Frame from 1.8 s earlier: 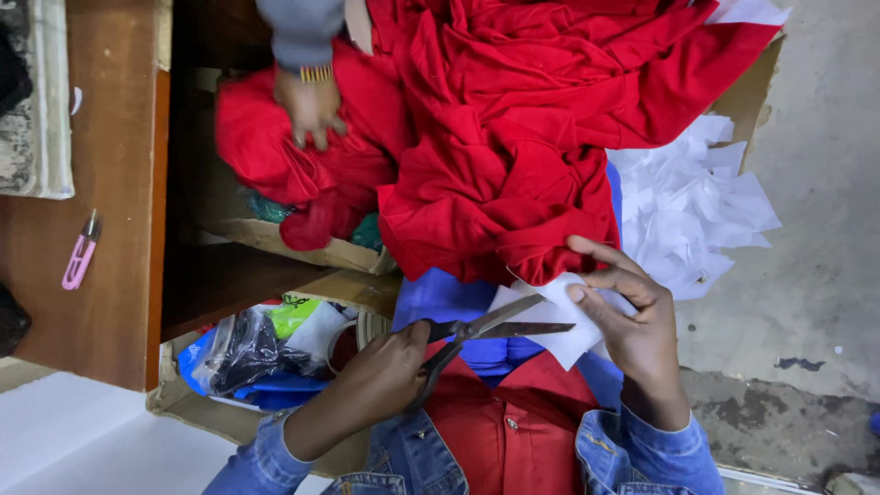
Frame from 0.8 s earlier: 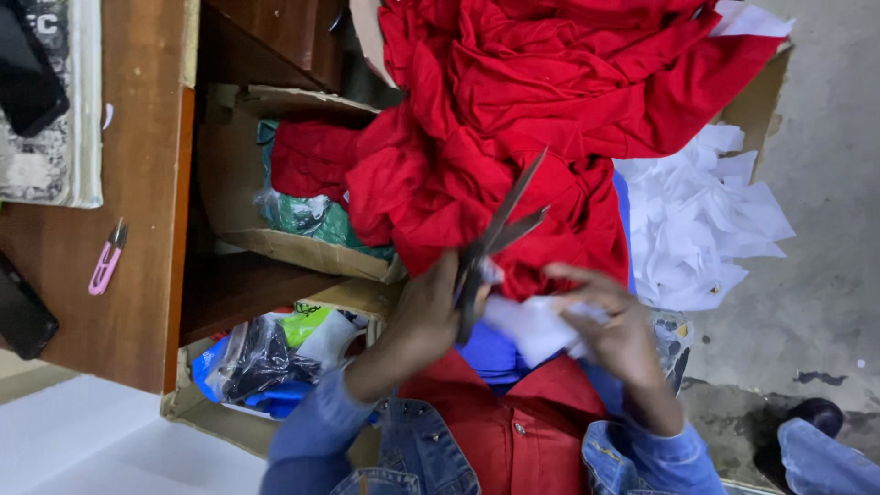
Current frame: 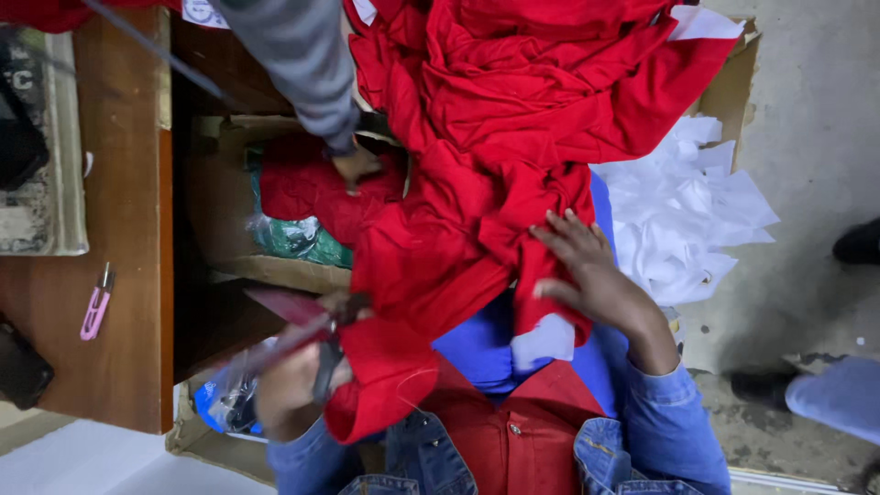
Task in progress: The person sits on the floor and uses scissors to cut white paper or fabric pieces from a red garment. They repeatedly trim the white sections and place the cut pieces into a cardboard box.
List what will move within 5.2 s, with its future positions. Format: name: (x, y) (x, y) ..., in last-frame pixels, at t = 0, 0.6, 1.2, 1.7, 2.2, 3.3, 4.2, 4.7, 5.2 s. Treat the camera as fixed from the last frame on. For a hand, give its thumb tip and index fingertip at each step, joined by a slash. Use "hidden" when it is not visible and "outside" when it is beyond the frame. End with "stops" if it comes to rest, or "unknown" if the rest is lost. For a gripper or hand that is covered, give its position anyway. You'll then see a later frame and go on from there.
large black-handled scissors: (325, 327) (459, 232) (318, 339) (304, 208) (500, 213) (505, 264) (510, 241) (554, 285) (514, 347)
red shirt with embroidered sleeve: (419, 282) (422, 263) (398, 264) (366, 186) (356, 189) (356, 189) hidden hidden hidden
red shirt with embroidered sleeve: (543, 206) (584, 209) (586, 212) (549, 183) (536, 199) (537, 209) (535, 177) (534, 208) (543, 209)
white backing piece: hidden (644, 174) (693, 147) (558, 212) (530, 265) (628, 257) (591, 256) (574, 271) (651, 259)
left hand: (369, 345)/(372, 306) (479, 279)/(429, 235) (357, 331)/(340, 301) (308, 223)/(269, 221) (524, 253)/(506, 226) (541, 287)/(531, 272) (542, 301)/(537, 279) (555, 322)/(544, 310) (488, 383)/(480, 377)
right hand: (541, 287)/(535, 232) (683, 215)/(676, 227) (701, 216)/(702, 221) (667, 228)/(640, 230) (620, 239)/(623, 255) (642, 264)/(664, 255) (637, 279)/(629, 260) (534, 355)/(561, 313) (631, 290)/(632, 268)

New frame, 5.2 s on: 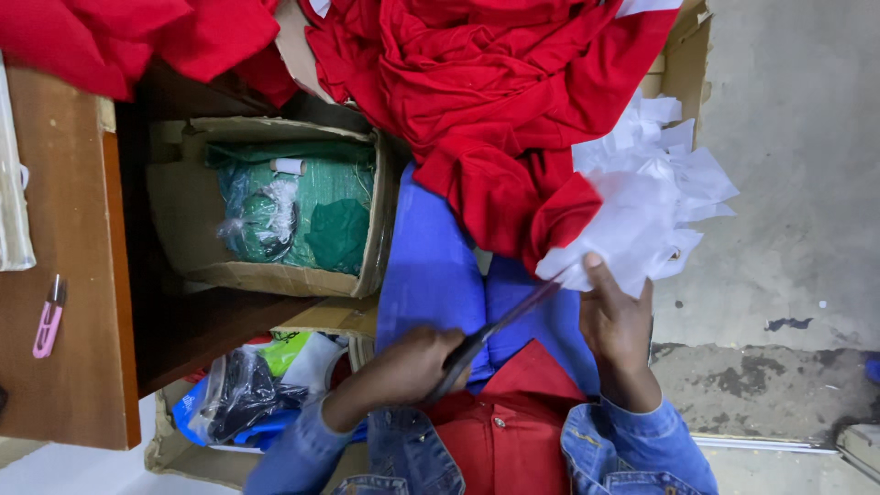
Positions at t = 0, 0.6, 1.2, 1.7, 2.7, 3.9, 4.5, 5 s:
large black-handled scissors: (487, 331) (501, 319) (508, 306) (472, 314) (472, 328) (463, 328) (463, 341) (464, 332)
red shirt with embroidered sleeve: (506, 193) (502, 192) (494, 200) (499, 206) (491, 200) (501, 206) (485, 197) (482, 201)
white backing piece: (612, 234) (597, 255) (564, 281) (575, 283) (548, 269) (549, 297) (569, 265) (542, 272)
left hand: (463, 369)/(456, 364) (486, 366)/(477, 352) (501, 349)/(497, 324) (430, 351)/(430, 330) (452, 377)/(444, 345) (419, 356)/(417, 340) (437, 384)/(429, 364) (440, 383)/(432, 357)
right hand: (595, 266)/(595, 244) (564, 269)/(569, 251) (537, 299)/(538, 304) (594, 290)/(574, 267) (543, 283)/(549, 261) (600, 288)/(552, 276) (576, 268)/(580, 278) (544, 298)/(552, 308)

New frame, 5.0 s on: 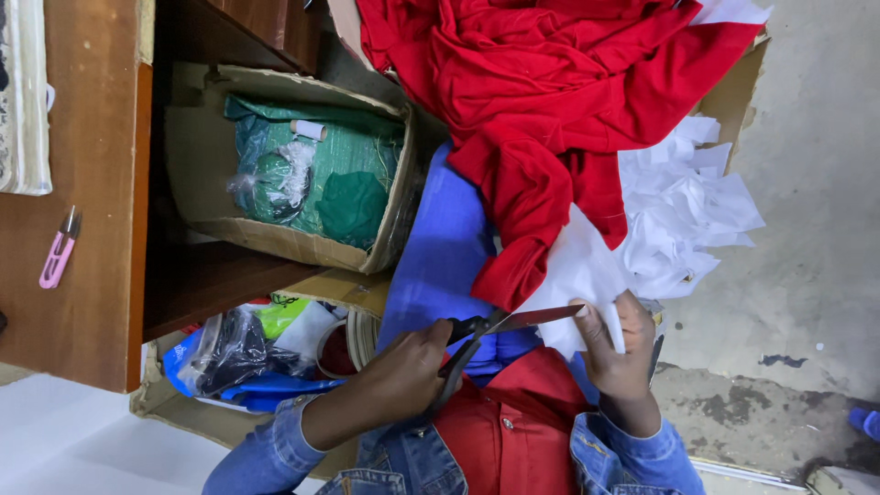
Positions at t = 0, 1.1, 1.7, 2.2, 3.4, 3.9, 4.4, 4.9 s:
large black-handled scissors: (485, 326) (463, 312) (467, 325) (466, 330) (593, 174) (247, 180) (282, 153) (507, 201)
red shirt with embroidered sleeve: (529, 195) (536, 203) (544, 200) (538, 204) (529, 205) (365, 207) (351, 199) (357, 200)
red shirt with embroidered sleeve: (639, 83) (639, 83) (639, 83) (639, 83) (639, 83) (602, 80) (529, 101) (465, 152)
white backing piece: (580, 278) (571, 317) (572, 315) (540, 337) (667, 202) hidden hidden hidden
white backing piece: (730, 11) (730, 11) (730, 11) (730, 11) (730, 11) (726, 21) (686, 98) (500, 322)
left hand: (455, 374)/(450, 346) (411, 337)/(414, 328) (440, 362)/(427, 345) (426, 374)/(422, 350) (578, 224)/(548, 163) (320, 228)/(284, 193) (286, 201)/(244, 179) (522, 268)/(509, 244)
right hand: (581, 305)/(584, 316) (602, 281)/(569, 275) (582, 294)/(583, 286) (545, 311)/(534, 306) (665, 202)/(716, 197) (634, 101)/(658, 87) (599, 160)/(630, 136) (535, 275)/(543, 258)

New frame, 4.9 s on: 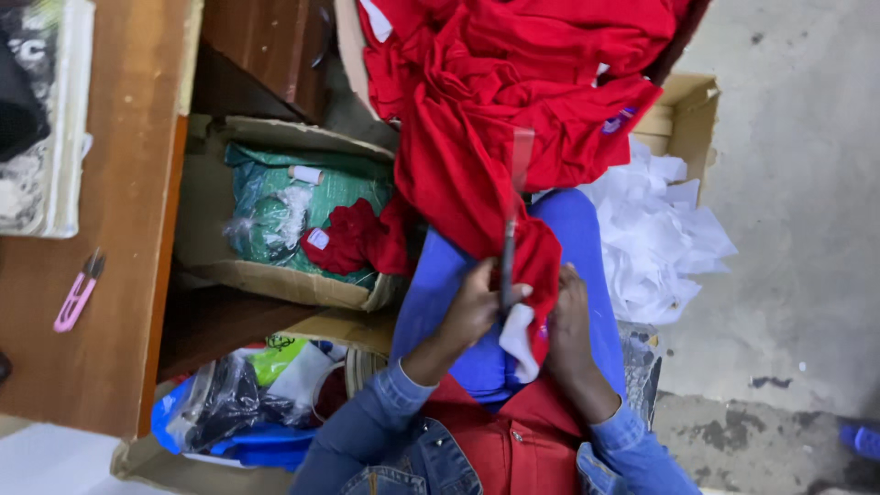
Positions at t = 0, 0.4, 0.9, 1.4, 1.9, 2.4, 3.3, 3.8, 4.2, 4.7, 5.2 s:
large black-handled scissors: (510, 231) (483, 244) (469, 238) (499, 211) (472, 221) (512, 246) (516, 364) (519, 336) (523, 338) (516, 337) (493, 337)
red shirt with embroidered sleeve: (481, 186) (474, 200) (474, 202) (467, 195) (478, 181) (492, 189) (531, 195) (518, 198) (505, 197) (494, 200) (511, 197)
white backing piece: (520, 340) (537, 332) (555, 322) (572, 242) (551, 267) (575, 284) (644, 259) (613, 269) (608, 282) (588, 286) (599, 300)
left hand: (530, 292)/(514, 271) (520, 291)/(499, 278) (508, 275)/(487, 257) (500, 249)/(497, 238) (507, 277)/(492, 258) (545, 307)/(537, 284) (496, 403)/(486, 385) (500, 378)/(491, 367) (507, 374)/(498, 368) (497, 365)/(483, 355) (443, 350)/(446, 344)
right hand: (543, 297)/(548, 281) (507, 354)/(517, 306) (562, 306)/(555, 292) (572, 302)/(576, 276) (579, 301)/(630, 272) (544, 303)/(559, 301) (638, 280)/(627, 261) (603, 295)/(596, 280) (587, 312)/(593, 346) (578, 322)/(576, 324) (592, 302)/(592, 309)

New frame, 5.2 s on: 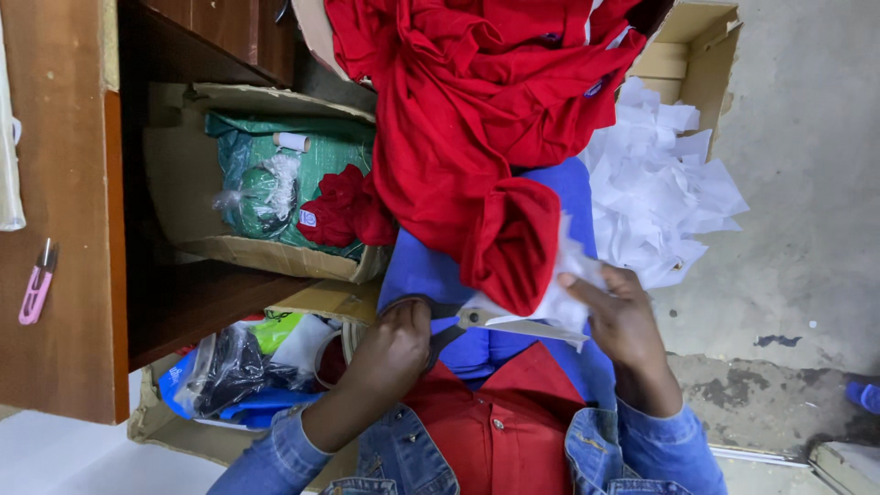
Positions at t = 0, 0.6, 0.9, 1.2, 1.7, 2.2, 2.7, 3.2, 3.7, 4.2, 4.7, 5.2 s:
large black-handled scissors: (470, 318) (480, 335) (487, 334) (489, 334) (461, 333) (475, 339) (453, 348) (455, 347) (446, 345) (411, 325) (465, 240) (438, 340)
red shirt with embroidered sleeve: (461, 179) (455, 184) (449, 184) (449, 186) (454, 185) (457, 180) (441, 184) (441, 185) (447, 192) (463, 174) (452, 174) (446, 182)
white backing piece: (567, 292) (558, 300) (554, 311) (546, 317) (541, 330) (568, 309) (518, 326) (508, 339) (516, 375) (560, 323) (534, 350) (547, 330)
left hand: (417, 332)/(420, 326) (460, 383)/(448, 364) (472, 380)/(462, 362) (481, 374)/(466, 362) (419, 363)/(419, 346) (447, 379)/(440, 357) (433, 393)/(423, 379) (427, 387)/(417, 368) (393, 367)/(406, 353) (407, 362)/(397, 350) (471, 285)/(449, 273) (413, 381)/(406, 372)
right hand: (573, 283)/(571, 291) (559, 311)/(557, 332) (542, 330)/(557, 366) (533, 333)/(549, 364) (589, 290)/(533, 303) (574, 304)/(574, 294) (523, 323)/(515, 325) (503, 339)/(499, 328) (533, 315)/(511, 328) (572, 283)/(577, 280) (539, 307)/(531, 307) (554, 287)/(542, 285)

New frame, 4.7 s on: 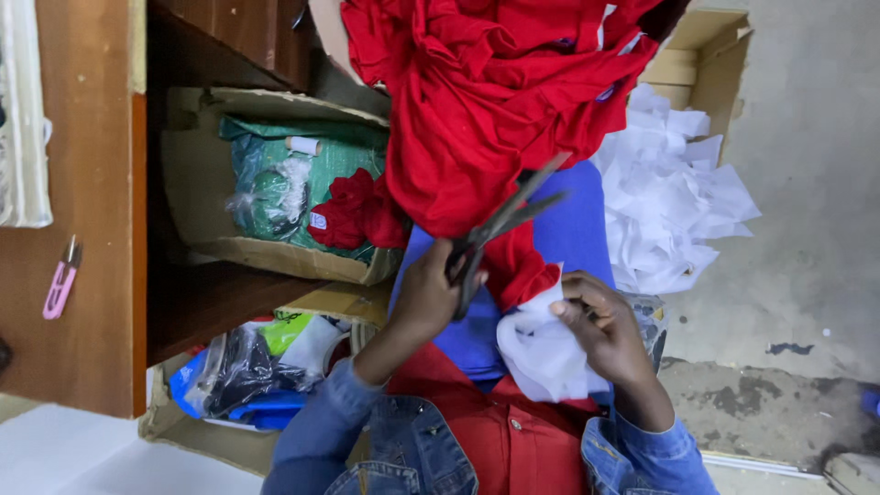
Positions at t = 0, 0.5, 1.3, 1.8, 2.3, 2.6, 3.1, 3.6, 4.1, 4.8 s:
large black-handled scissors: (478, 238) (450, 337) (484, 302) (546, 223) (258, 201) (316, 247) (392, 198) (460, 143) (407, 214) (411, 254)
red shirt with embroidered sleeve: (467, 172) (462, 179) (456, 178) (454, 168) (362, 137) (390, 168) (371, 183) stops
red shirt with purple badge: hidden hidden hidden (548, 98) (548, 98) (540, 94) (498, 166) (510, 160) (493, 174) (481, 173)
white backing piece: (547, 346) (561, 325) (524, 374) (662, 218) hidden hidden hidden hidden hidden hidden
left hand: (484, 282)/(462, 270) (425, 377)/(418, 368) (462, 342)/(464, 327) (531, 257)/(510, 210) (256, 249)/(222, 228) (318, 282)/(300, 271) (424, 232)/(407, 221) (468, 178)/(452, 174) (454, 247)/(441, 233) (463, 277)/(452, 258)
right hand: (552, 303)/(545, 304) (568, 283)/(556, 281) (525, 322)/(516, 320) (698, 207)/(680, 214) (591, 146)/(622, 112) (542, 106)/(552, 107) (461, 253)/(457, 248) (498, 240)/(500, 210) (462, 285)/(462, 281) (475, 275)/(476, 234)

